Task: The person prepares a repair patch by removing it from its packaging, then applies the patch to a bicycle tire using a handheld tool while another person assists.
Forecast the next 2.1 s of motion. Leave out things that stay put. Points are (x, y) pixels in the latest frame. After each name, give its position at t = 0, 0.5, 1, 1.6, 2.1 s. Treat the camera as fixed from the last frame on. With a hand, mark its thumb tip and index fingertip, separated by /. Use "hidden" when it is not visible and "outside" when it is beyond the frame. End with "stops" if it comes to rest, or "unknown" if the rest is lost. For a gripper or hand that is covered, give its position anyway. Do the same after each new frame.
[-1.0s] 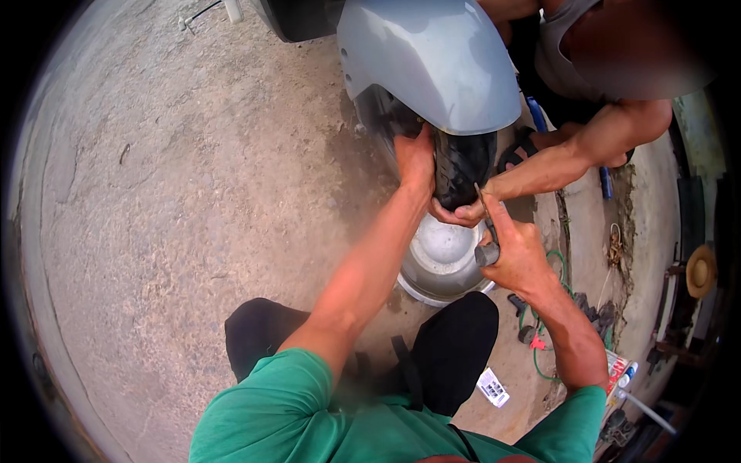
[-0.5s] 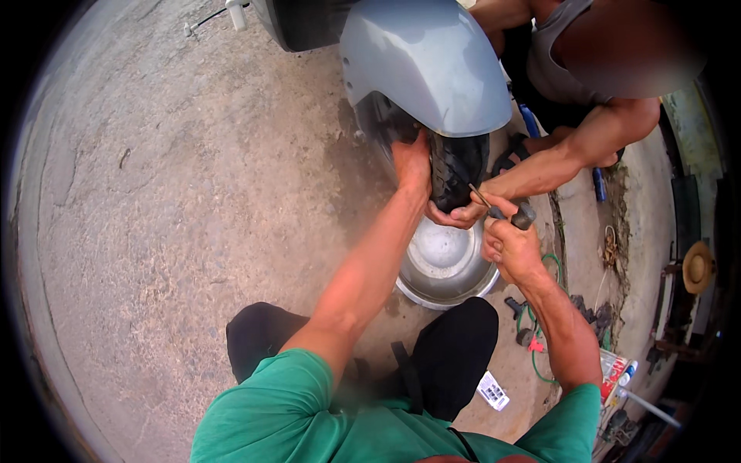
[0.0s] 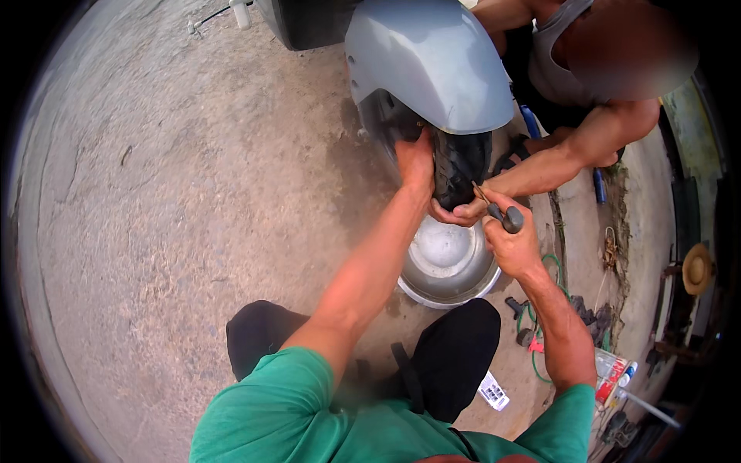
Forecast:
T-handle tire plug tool: (501, 213) (487, 219) (481, 220) (410, 183) (410, 183)
left hand: (427, 128)/(426, 134) (425, 127)/(428, 133) (422, 126)/(423, 131) (378, 125)/(386, 120) (368, 159)/(368, 157)
right hand: (485, 225)/(481, 189) (478, 229)/(479, 183) (472, 234)/(477, 191) (533, 315)/(531, 309) (515, 300)/(520, 306)

